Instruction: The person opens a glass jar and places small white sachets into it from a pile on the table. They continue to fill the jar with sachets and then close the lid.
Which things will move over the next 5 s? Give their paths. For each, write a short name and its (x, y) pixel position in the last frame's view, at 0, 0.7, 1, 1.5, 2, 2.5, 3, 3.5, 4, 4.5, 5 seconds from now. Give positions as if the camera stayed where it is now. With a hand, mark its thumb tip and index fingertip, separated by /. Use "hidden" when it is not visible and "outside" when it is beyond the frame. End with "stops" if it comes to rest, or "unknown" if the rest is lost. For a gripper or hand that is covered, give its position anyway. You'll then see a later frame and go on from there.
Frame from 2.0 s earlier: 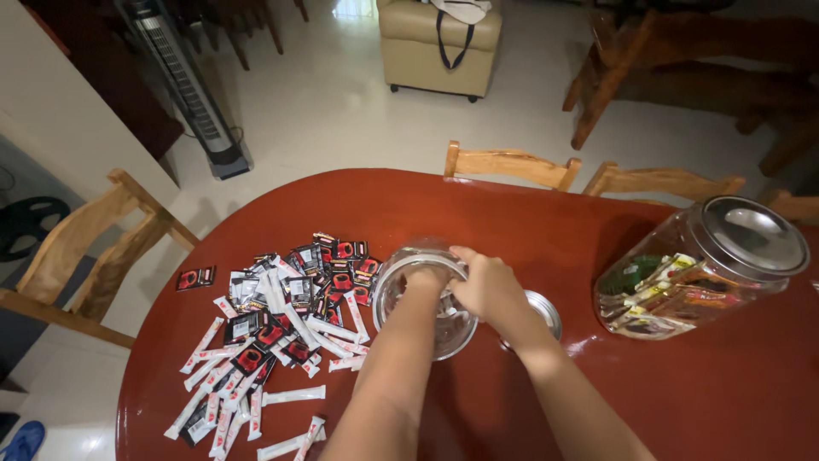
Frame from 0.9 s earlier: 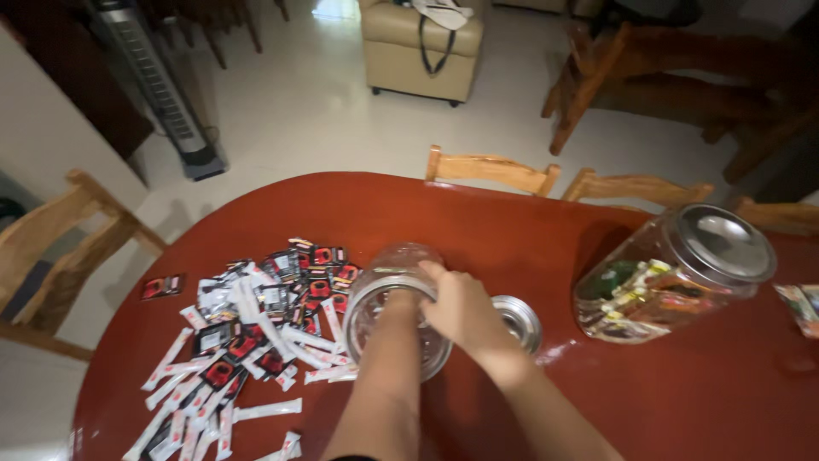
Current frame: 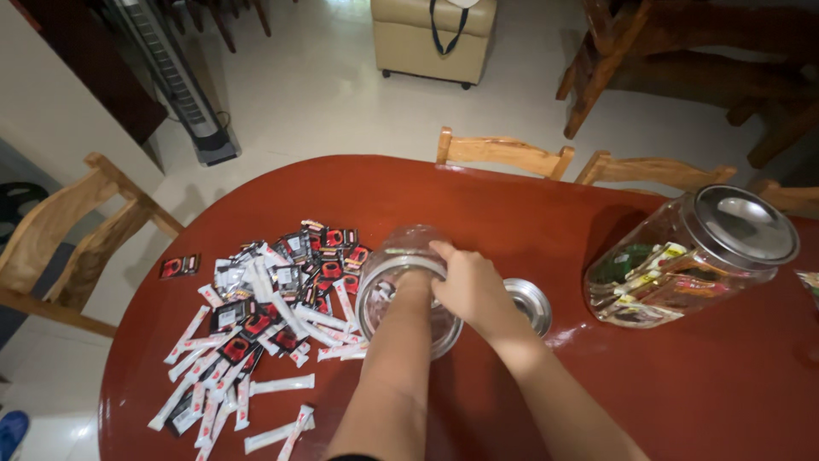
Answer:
clear glass jar: (409, 295) (401, 281) (389, 288) (391, 276) (394, 279) (393, 290) (397, 297) (396, 297) (405, 292) (411, 293) (416, 289)
bunch of white stick sachets: (215, 406) (204, 409) (225, 397) (211, 404) (223, 405) (249, 406) (415, 278) (408, 282) (400, 287) hidden hidden
bunch of white stick sachets: (192, 346) (192, 346) (192, 346) (192, 346) (192, 346) (192, 346) (192, 346) (192, 346) (192, 346) (195, 337) (200, 361)
left hand: (439, 256)/(433, 251) (213, 362)/(201, 349) (248, 383)/(218, 371) (226, 416)/(196, 428) (246, 432)/(215, 434) (244, 460)/(227, 446) (415, 313)/(417, 275) (439, 263)/(433, 248) (311, 342)/(322, 330) (222, 370)/(179, 332) (201, 351)/(190, 346)
right hand: (438, 280)/(435, 241) (432, 263)/(424, 238) (419, 267)/(413, 239) (417, 257)/(413, 237) (423, 260)/(415, 241) (423, 268)/(415, 243) (429, 279)/(417, 254) (424, 278)/(420, 242) (437, 274)/(429, 244) (438, 272)/(431, 237) (436, 271)/(435, 241)

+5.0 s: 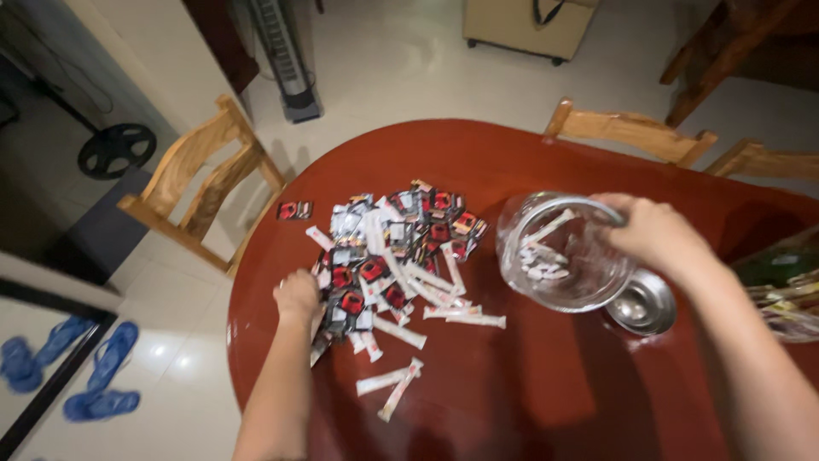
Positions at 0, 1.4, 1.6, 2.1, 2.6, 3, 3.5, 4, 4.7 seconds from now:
clear glass jar: (566, 251) (564, 263) (562, 256) (558, 259) (552, 262) (572, 255) (570, 253) (563, 253) (561, 253)
bunch of white stick sachets: (312, 292) (577, 258) hidden hidden hidden hidden hidden hidden hidden
left hand: (313, 283)/(303, 277) (568, 266)/(555, 260) (560, 245)/(548, 242) (562, 236)/(551, 234) (559, 229)/(550, 228) (549, 229)/(541, 228) (549, 231)/(541, 229) (555, 229)/(548, 228) (567, 239)/(560, 238)
right hand: (598, 233)/(594, 203) (607, 250)/(594, 210) (602, 244)/(593, 209) (589, 244)/(585, 203) (582, 245)/(574, 210) (609, 242)/(600, 199) (606, 241)/(598, 200) (596, 241)/(591, 200) (599, 240)/(587, 201)

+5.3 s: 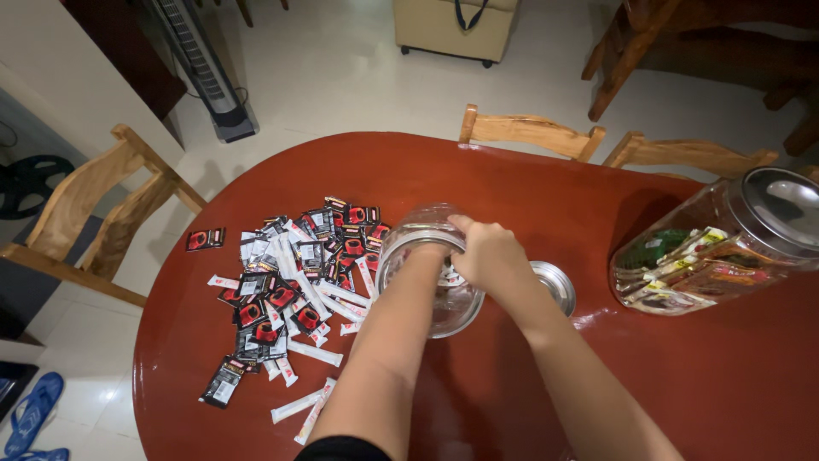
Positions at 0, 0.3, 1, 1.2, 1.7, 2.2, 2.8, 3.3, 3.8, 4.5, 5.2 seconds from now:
clear glass jar: (430, 270) (431, 272) (435, 267) (441, 266) (440, 264) (443, 255) (437, 255) (437, 260) (434, 269) (434, 271) (436, 261)
bunch of white stick sachets: (308, 406) (308, 406) (308, 406) (308, 406) (320, 398) (327, 351) (385, 324) (403, 321) (424, 307) hidden hidden
left hand: (452, 241)/(449, 240) (458, 244)/(456, 243) (461, 299)/(465, 289) (320, 338)/(326, 331) (322, 413)/(303, 397) (311, 351)/(314, 340) (377, 331)/(373, 316) (395, 321)/(396, 314) (413, 343)/(394, 317) (457, 228)/(454, 220) (459, 253)/(461, 236)
right hand: (460, 254)/(452, 218) (457, 252)/(452, 218) (462, 250)/(457, 215) (473, 251)/(464, 215) (467, 246)/(462, 211) (470, 240)/(464, 208) (462, 240)/(458, 206) (464, 244)/(458, 211) (464, 257)/(454, 218) (464, 253)/(456, 218) (463, 246)/(457, 213)

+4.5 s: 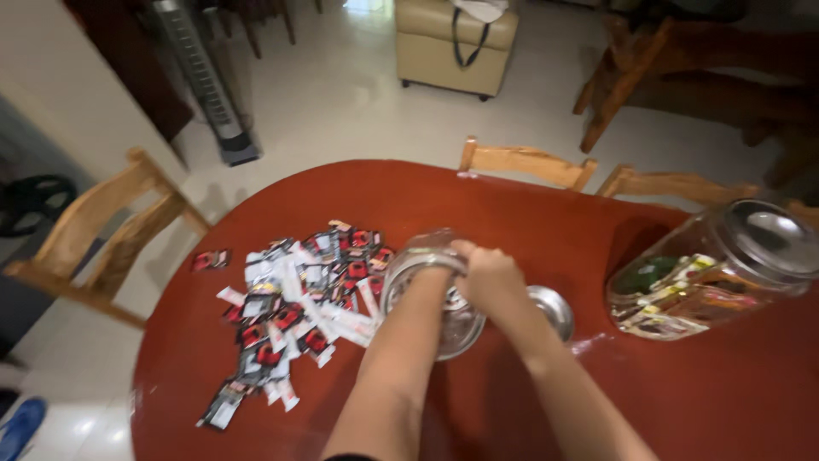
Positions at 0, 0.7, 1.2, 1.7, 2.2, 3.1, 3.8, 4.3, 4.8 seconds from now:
bunch of white stick sachets: (346, 323) (346, 323) (346, 323) (350, 329) (366, 329) (354, 309) hidden hidden hidden
left hand: (453, 253)/(450, 246) (456, 278)/(458, 261) (311, 329)/(325, 311) (320, 331)/(334, 320) (353, 329)/(362, 317) (368, 330)/(364, 309) (448, 254)/(441, 253) stops

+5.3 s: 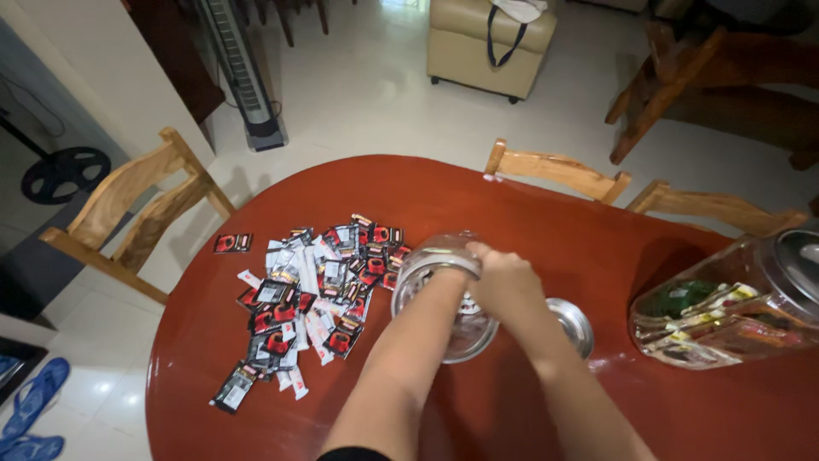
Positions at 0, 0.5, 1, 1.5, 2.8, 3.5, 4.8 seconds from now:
clear glass jar: (445, 297) (447, 289) (461, 287) (458, 282) (459, 275) (460, 275) (447, 291)
left hand: (477, 257)/(467, 256) (485, 264)/(474, 263) (359, 312)/(374, 306) (300, 299)/(287, 277) (301, 317)/(286, 322) (309, 332)/(302, 339) (474, 248)/(472, 243)
right hand: (470, 277)/(470, 244) (467, 270)/(475, 238) (490, 274)/(486, 238) (474, 268)/(479, 232) (487, 261)/(481, 227) (485, 260)/(481, 228) (472, 275)/(470, 239)

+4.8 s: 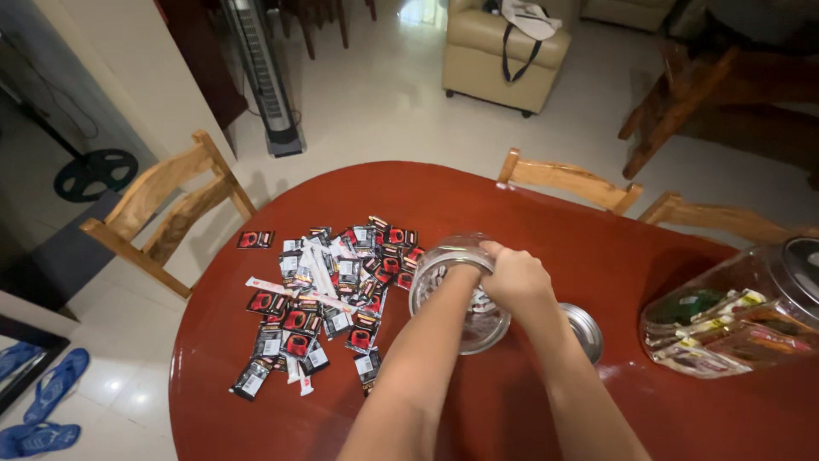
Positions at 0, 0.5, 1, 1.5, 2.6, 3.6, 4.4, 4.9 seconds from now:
pair of white stick sachets: (299, 374) (299, 374) (285, 370) (296, 350) hidden hidden hidden hidden
bunch of white stick sachets: (319, 271) (319, 271) (319, 271) (319, 271) (319, 271) (319, 271) (311, 267) (323, 296)
left hand: (485, 254)/(482, 250) (436, 333)/(439, 318) (316, 380)/(286, 371) (291, 390)/(286, 370) (487, 260)/(477, 253) (272, 291)/(275, 279) (324, 277)/(297, 277) (314, 308)/(318, 288)

